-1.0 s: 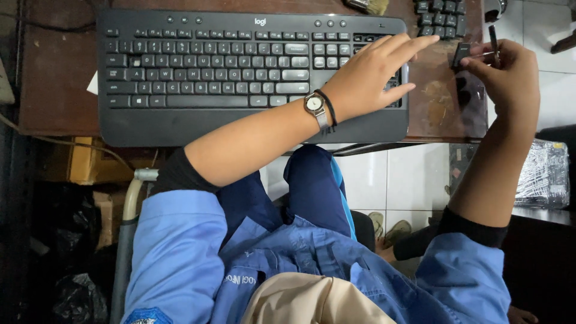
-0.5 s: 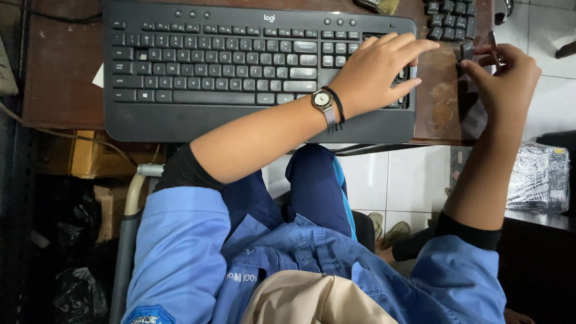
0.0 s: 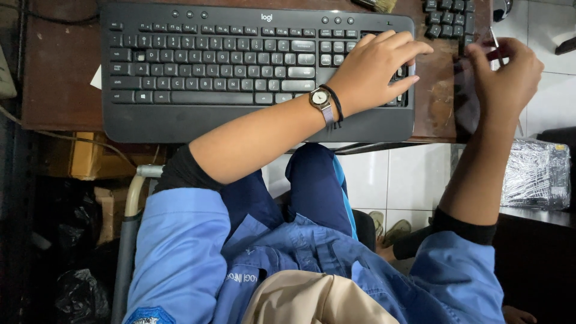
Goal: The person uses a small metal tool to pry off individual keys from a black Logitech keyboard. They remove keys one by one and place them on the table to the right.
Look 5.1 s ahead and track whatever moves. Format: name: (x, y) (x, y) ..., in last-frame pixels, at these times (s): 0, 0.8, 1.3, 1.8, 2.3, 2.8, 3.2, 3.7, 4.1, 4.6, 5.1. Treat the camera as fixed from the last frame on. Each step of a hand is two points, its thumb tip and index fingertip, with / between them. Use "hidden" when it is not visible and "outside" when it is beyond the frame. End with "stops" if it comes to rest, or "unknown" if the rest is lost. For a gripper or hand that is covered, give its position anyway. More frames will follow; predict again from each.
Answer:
small metal prying tool: (497, 51) (451, 88) (446, 90) (436, 79) (478, 47) (482, 39) (466, 93) (478, 100) (477, 101) (451, 99) (448, 101)
small square black keycap: hidden (389, 87) (397, 83) (416, 73) (448, 44) (451, 41) stops
left hand: (414, 80)/(427, 54) (387, 87)/(382, 83) (396, 91)/(383, 83) (416, 83)/(428, 50) (406, 62)/(420, 30) (402, 60)/(411, 48) (389, 74)/(382, 78) (394, 103)/(389, 90) (391, 102)/(387, 91) (395, 103)/(393, 89) (395, 97)/(393, 92)
right hand: (476, 47)/(484, 45) (409, 93)/(422, 88) (409, 82)/(429, 95) (421, 71)/(434, 62) (445, 52)/(459, 34) (465, 38)/(468, 28) (409, 92)/(428, 90) (420, 99)/(438, 99) (416, 98)/(435, 102) (409, 101)/(424, 96) (409, 94)/(431, 103)

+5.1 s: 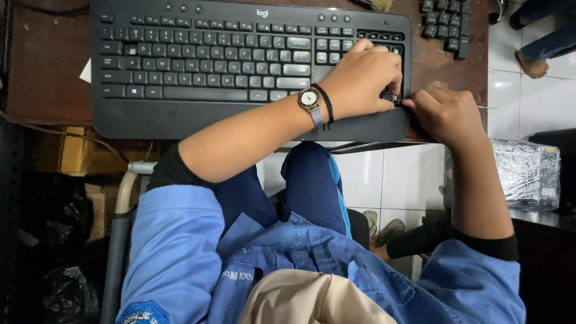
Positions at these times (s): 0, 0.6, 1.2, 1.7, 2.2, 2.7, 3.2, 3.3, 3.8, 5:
small metal prying tool: (445, 105) (427, 96) (485, 73) (481, 72) (470, 76) (480, 75) (485, 76) (482, 76) (468, 75) (528, 112)
small square black keycap: (391, 97) (411, 89) (446, 62) (444, 61) (446, 58) (454, 53) (455, 54) (455, 54) (445, 49) (447, 47)
left hand: (393, 101)/(390, 95) (401, 90)/(436, 53) (404, 83)/(431, 44) (407, 80)/(427, 46) (405, 76)/(424, 51) (404, 77)/(423, 54) (402, 44)/(417, 29) (402, 40)/(416, 27) (403, 39)/(417, 28) (403, 39)/(413, 33)
right hand: (407, 98)/(428, 107) (409, 89)/(417, 83) (444, 69)/(456, 55) (459, 74)/(455, 62) (451, 63)/(453, 52) (465, 66)/(461, 50) (467, 60)/(471, 51) (461, 61)/(466, 52) (456, 64)/(453, 47) (575, 84)/(546, 87)

